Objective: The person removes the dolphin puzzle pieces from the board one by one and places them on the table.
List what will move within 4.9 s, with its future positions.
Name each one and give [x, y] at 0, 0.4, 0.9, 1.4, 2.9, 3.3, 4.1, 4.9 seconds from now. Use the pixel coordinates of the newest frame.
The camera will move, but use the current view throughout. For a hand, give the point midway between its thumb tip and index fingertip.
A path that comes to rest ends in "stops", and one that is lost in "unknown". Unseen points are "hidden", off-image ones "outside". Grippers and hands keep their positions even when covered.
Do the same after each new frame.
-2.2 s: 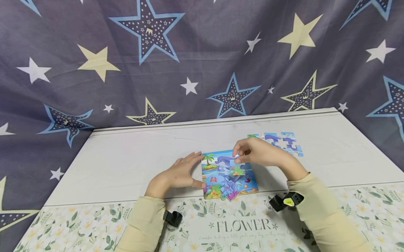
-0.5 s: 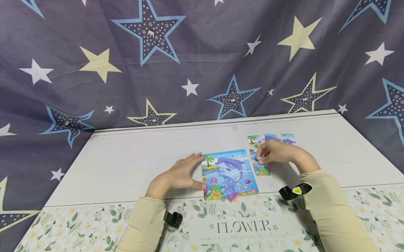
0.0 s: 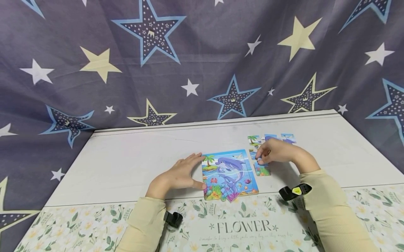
puzzle piece with pink coral: [230, 192] [230, 192] [230, 192] [229, 192] [228, 191] [229, 188] [230, 171] [258, 165]
right hand: [253, 161] [248, 158] [231, 171] [222, 188] [223, 193] [222, 188] [223, 171] [248, 164]

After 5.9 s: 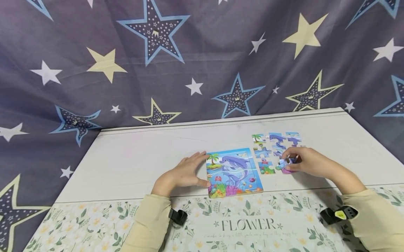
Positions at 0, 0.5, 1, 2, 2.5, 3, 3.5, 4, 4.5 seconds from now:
right hand: [278, 163] [276, 164] [275, 161] [250, 169] [242, 178] [240, 179] [241, 179] [242, 176] [243, 172]

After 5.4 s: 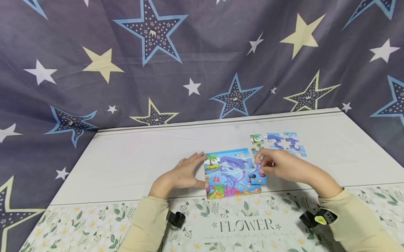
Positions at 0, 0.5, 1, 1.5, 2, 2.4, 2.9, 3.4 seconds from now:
blue puzzle piece with fish: [257, 175] [264, 172] [269, 168] [277, 156] [284, 154] [295, 158] [303, 163] [305, 163]
right hand: [254, 167] [260, 165] [266, 161] [272, 156] [280, 153] [289, 151] [296, 155] [299, 155]

